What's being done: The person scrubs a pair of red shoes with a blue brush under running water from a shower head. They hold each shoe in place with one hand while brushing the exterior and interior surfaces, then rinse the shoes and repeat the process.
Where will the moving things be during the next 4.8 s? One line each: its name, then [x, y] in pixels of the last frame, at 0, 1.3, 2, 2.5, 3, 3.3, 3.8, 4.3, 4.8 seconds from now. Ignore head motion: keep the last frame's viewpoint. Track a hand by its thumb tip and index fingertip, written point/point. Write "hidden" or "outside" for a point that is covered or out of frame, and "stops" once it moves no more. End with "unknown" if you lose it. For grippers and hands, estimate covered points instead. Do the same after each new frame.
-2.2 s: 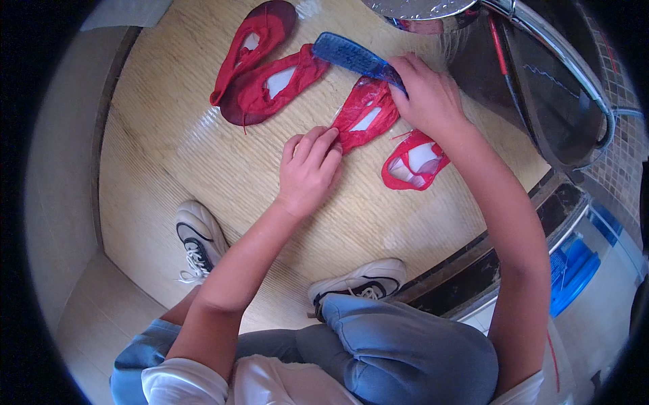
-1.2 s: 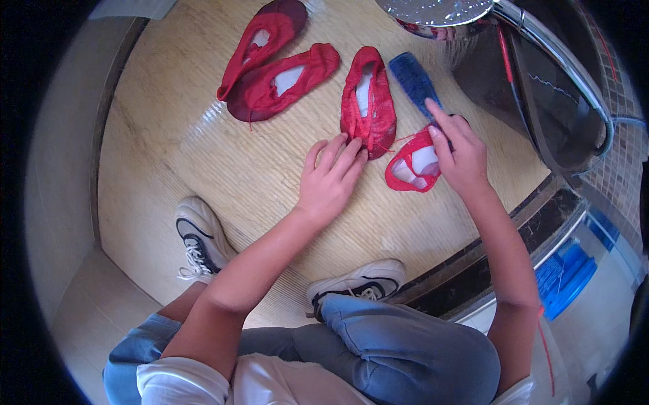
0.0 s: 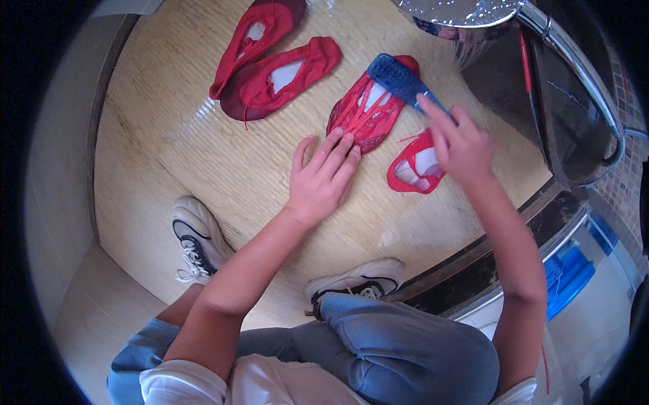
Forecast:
blue scrubbing brush: [410, 90] [421, 90] [428, 92] [396, 103] [401, 69] [402, 67] [395, 79] [370, 104] [413, 66]
left hand: [343, 171]/[356, 148] [359, 156]/[362, 134] [382, 118]/[369, 112] [361, 125]/[365, 111] [348, 137]/[361, 118] [349, 138]/[361, 119] [348, 140]/[362, 118] stops
right hand: [423, 132]/[409, 106] [436, 130]/[427, 102] [441, 128]/[442, 98] [426, 133]/[417, 105] [425, 115]/[412, 88] [422, 112]/[413, 82] [420, 112]/[409, 84] [416, 125]/[399, 98] [427, 113]/[419, 83]

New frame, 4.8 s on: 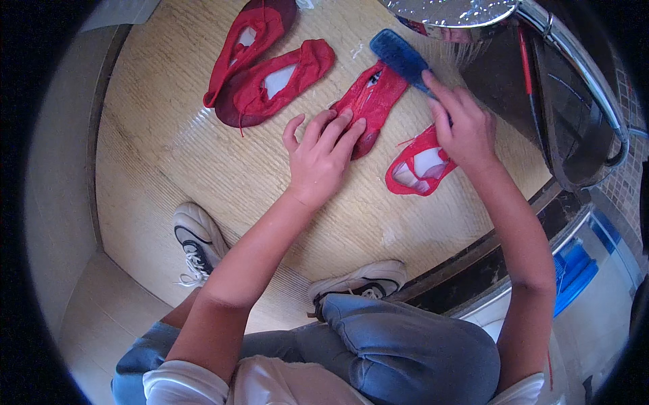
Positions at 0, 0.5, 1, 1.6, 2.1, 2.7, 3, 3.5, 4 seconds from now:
blue scrubbing brush: [409, 66] [387, 57] [396, 43] [378, 74] [382, 108] [425, 96] [447, 95] [469, 97] [434, 84]
red canvas ballet shoe: [371, 102] [369, 108] [375, 103] [374, 113] [382, 112] [382, 116] [391, 97] [394, 85] [380, 96]
left hand: [346, 143]/[363, 122] [358, 137]/[355, 112] [366, 128]/[354, 104] [368, 136]/[371, 113] [356, 150]/[365, 127] [366, 153]/[378, 128] [358, 115]/[366, 84] [358, 105]/[381, 72] [375, 131]/[386, 116]
right hand: [425, 114]/[415, 83] [400, 89]/[409, 58] [399, 78]/[403, 63] [395, 106]/[393, 71] [416, 132]/[402, 106] [437, 126]/[445, 87] [456, 130]/[462, 95] [465, 139]/[474, 111] [421, 126]/[438, 109]

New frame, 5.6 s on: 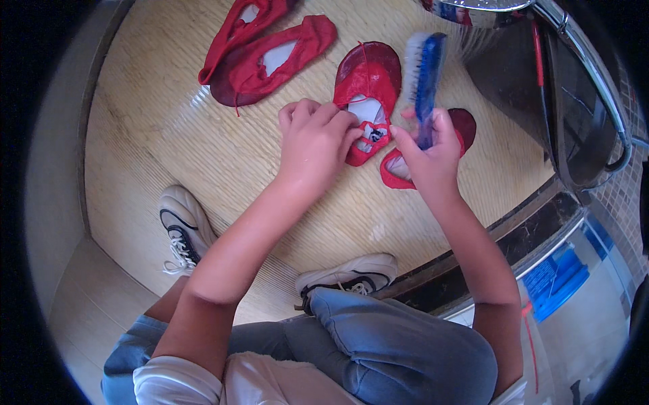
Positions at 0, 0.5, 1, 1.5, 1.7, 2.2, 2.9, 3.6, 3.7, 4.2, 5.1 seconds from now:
blue scrubbing brush: [426, 89] [426, 86] [405, 87] [440, 95] [445, 99] [429, 88] [406, 69] [416, 49] [410, 50] [389, 55] [415, 58]
red canvas ballet shoe: [366, 102] [365, 104] [366, 104] [370, 104] [372, 103] [365, 99] [371, 97] [394, 64] stops
left hand: [352, 138]/[349, 123] [344, 114]/[342, 113] [360, 125]/[361, 102] [336, 102]/[332, 94] [349, 113]/[345, 97] [365, 150]/[366, 126] [374, 145]/[378, 103] [402, 108]/[405, 70] [400, 111]/[402, 73] [395, 113]/[399, 74] unknown
right hand: [391, 130]/[408, 126] [403, 122]/[415, 121] [378, 137]/[391, 123] [405, 133]/[417, 128] [416, 136]/[426, 131] [431, 121]/[439, 90] [420, 107]/[410, 78] [431, 88]/[432, 61] [430, 86]/[428, 61] [416, 91]/[415, 63] [428, 95]/[429, 67]

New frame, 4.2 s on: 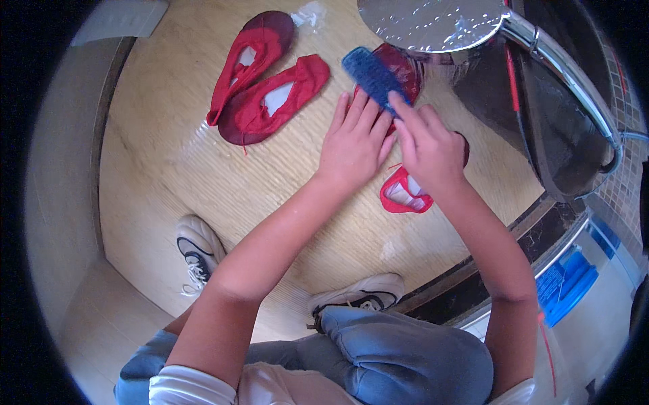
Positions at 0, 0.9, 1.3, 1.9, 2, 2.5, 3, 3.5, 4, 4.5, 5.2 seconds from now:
blue scrubbing brush: [381, 85] [407, 85] [434, 87] [450, 93] [441, 98] [449, 96] [407, 85] [448, 95] [380, 108] [446, 90] [409, 93]
red canvas ballet shoe: [390, 86] [387, 89] [386, 90] [385, 99] [380, 104] [380, 102] [361, 102] [379, 98] [386, 97] [395, 98] [393, 100]
right hand: [409, 118]/[407, 91] [422, 120]/[420, 92] [433, 120]/[432, 91] [449, 122]/[454, 95] [447, 123]/[452, 96] [450, 123]/[453, 94] [422, 121]/[418, 93] [442, 126]/[443, 97] [420, 130]/[408, 103] [436, 115]/[432, 89] [424, 134]/[417, 106]

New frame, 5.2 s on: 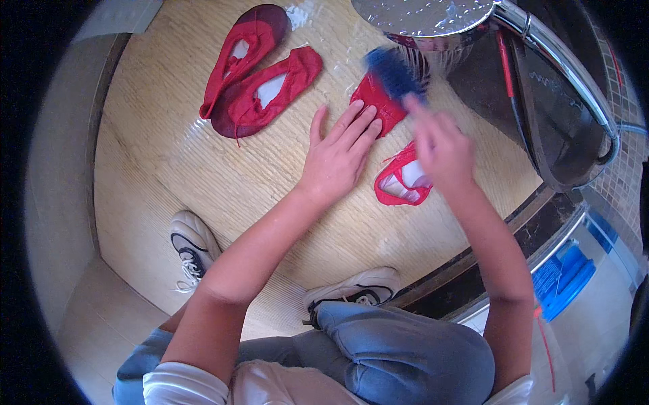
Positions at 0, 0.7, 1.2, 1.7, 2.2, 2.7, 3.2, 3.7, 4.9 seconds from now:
blue scrubbing brush: [402, 85] [395, 70] [440, 96] [382, 93] [423, 71] [415, 79] [382, 101] [434, 88] [428, 73]
red canvas ballet shoe: [385, 93] [377, 110] [404, 94] [378, 94] [378, 94] [381, 94] stops
left hand: [362, 150]/[378, 122] [337, 138]/[353, 116] [400, 122]/[407, 88] [351, 139]/[370, 110] [353, 138]/[373, 110] unknown
right hand: [417, 126]/[410, 98] [414, 106]/[422, 82] [424, 129]/[437, 120] [413, 128]/[400, 96] [420, 112]/[409, 82] [416, 121]/[408, 89] [416, 127]/[406, 98] [431, 128]/[426, 98] [426, 108]/[419, 78]

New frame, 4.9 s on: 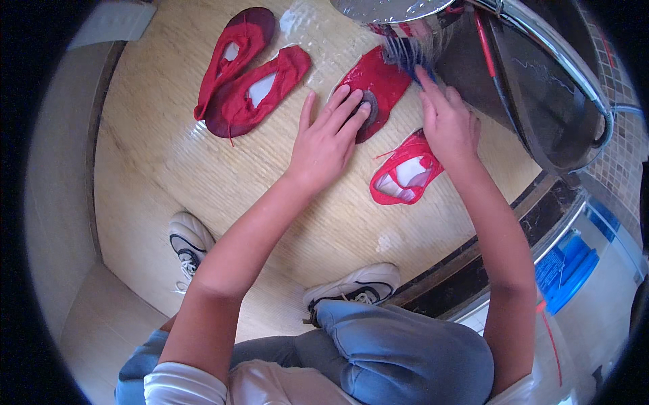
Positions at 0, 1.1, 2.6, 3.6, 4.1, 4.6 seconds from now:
blue scrubbing brush: [416, 67] [425, 81] [365, 109] [393, 110] [405, 85] [371, 76]
left hand: [347, 136]/[366, 108] [357, 135]/[365, 114] [338, 138]/[353, 113] unknown
right hand: [415, 102]/[407, 72] [427, 112]/[439, 83] [400, 136]/[384, 109] [417, 140]/[408, 112] [425, 120]/[427, 85] [414, 94]/[417, 78]

